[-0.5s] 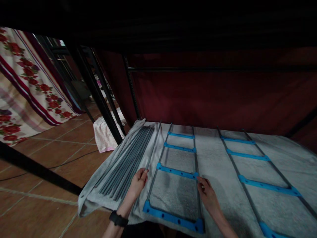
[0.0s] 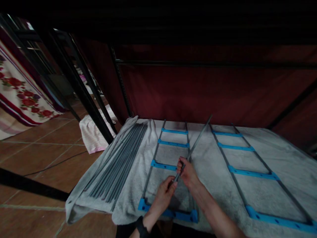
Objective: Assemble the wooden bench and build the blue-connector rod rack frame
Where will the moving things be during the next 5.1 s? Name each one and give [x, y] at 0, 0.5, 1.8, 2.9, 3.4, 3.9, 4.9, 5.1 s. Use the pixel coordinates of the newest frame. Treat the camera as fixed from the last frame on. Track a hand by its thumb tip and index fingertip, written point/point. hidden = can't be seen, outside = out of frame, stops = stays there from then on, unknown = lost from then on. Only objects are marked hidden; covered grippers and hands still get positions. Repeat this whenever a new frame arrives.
ladder-like rack side frame with blue connectors: [169, 167] [171, 167] [170, 166] [169, 167] [169, 166] [169, 164] [163, 158] [164, 158]
gray metal rod: [192, 149] [240, 112] [214, 103] [206, 115] [207, 119] [230, 121] hidden hidden
left hand: [175, 181]/[176, 180] [148, 178]/[148, 174] [149, 177]/[148, 173] [137, 176]/[138, 174] unknown
right hand: [181, 157]/[181, 161] [209, 130]/[213, 142] [188, 140]/[194, 149] [186, 144]/[191, 153] [188, 147]/[189, 154] [193, 147]/[194, 155] unknown

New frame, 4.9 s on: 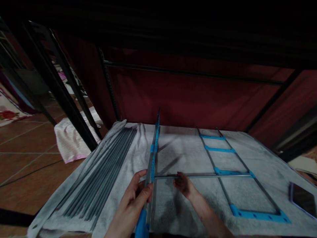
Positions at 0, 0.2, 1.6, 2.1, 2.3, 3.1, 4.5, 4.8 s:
ladder-like rack side frame with blue connectors: [153, 165] [154, 165] [157, 166] [157, 166] [157, 166] hidden [152, 181] [155, 180]
gray metal rod: hidden hidden [119, 158] [201, 168] [207, 168] [256, 155] [233, 145] [230, 130]
left hand: [151, 183]/[148, 172] [155, 185]/[153, 176] [117, 180]/[117, 184] [161, 194]/[164, 194] [177, 184]/[180, 184] unknown

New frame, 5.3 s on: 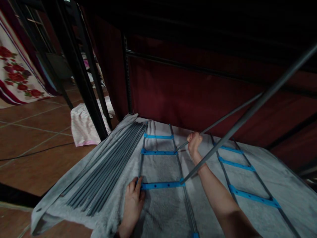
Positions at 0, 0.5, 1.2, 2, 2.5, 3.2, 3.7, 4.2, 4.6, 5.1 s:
gray metal rod: [220, 120] [205, 106] [195, 99] [192, 96] [195, 101] [201, 105] stops
gray metal rod: hidden hidden hidden hidden hidden [123, 157] [145, 155] [166, 153] [168, 150] [164, 155]
left hand: [139, 191]/[142, 178] [139, 191]/[142, 178] [139, 192]/[142, 178] [138, 192]/[142, 179] [129, 187]/[131, 178] [107, 191]/[110, 187] unknown
right hand: [195, 130]/[196, 139] [187, 127]/[189, 134] [179, 128]/[185, 135] [177, 132]/[183, 137] [178, 131]/[182, 138] [182, 141]/[184, 137] unknown

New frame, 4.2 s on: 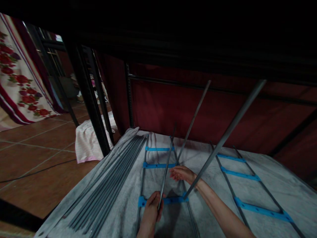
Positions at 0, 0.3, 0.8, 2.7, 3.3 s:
gray metal rod: [167, 165] [169, 163] [165, 168] hidden [197, 111]
left hand: [162, 191]/[164, 196] [165, 192]/[167, 191] [168, 199]/[168, 192] [143, 189]/[142, 181] [143, 189]/[142, 181]
right hand: [173, 168]/[170, 172] [169, 172]/[165, 171] [164, 171]/[163, 170] unknown

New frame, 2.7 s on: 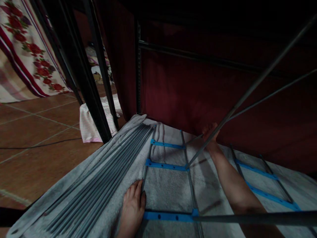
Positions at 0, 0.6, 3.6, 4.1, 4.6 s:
ladder-like rack side frame with blue connectors: [169, 216] [169, 216] [167, 215] [132, 198] [126, 185]
gray metal rod: hidden [232, 102] [237, 108] [248, 164] [232, 173]
left hand: [142, 193]/[143, 181] [142, 193]/[143, 181] [143, 189]/[142, 179] [143, 154]/[140, 139] [155, 147]/[154, 132]

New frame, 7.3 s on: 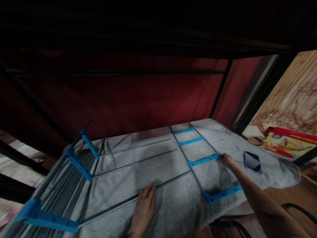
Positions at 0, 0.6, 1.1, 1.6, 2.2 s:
ladder-like rack side frame with blue connectors: [204, 160] [204, 153] [200, 162] [198, 160] [196, 157]
left hand: [151, 197]/[155, 189] [153, 189]/[159, 182] [153, 190]/[160, 181] [151, 191]/[159, 181] [151, 193]/[160, 182]
right hand: [219, 156]/[221, 158] [213, 144]/[215, 142] [208, 149]/[214, 149] [201, 146]/[204, 144] [198, 145]/[199, 143]

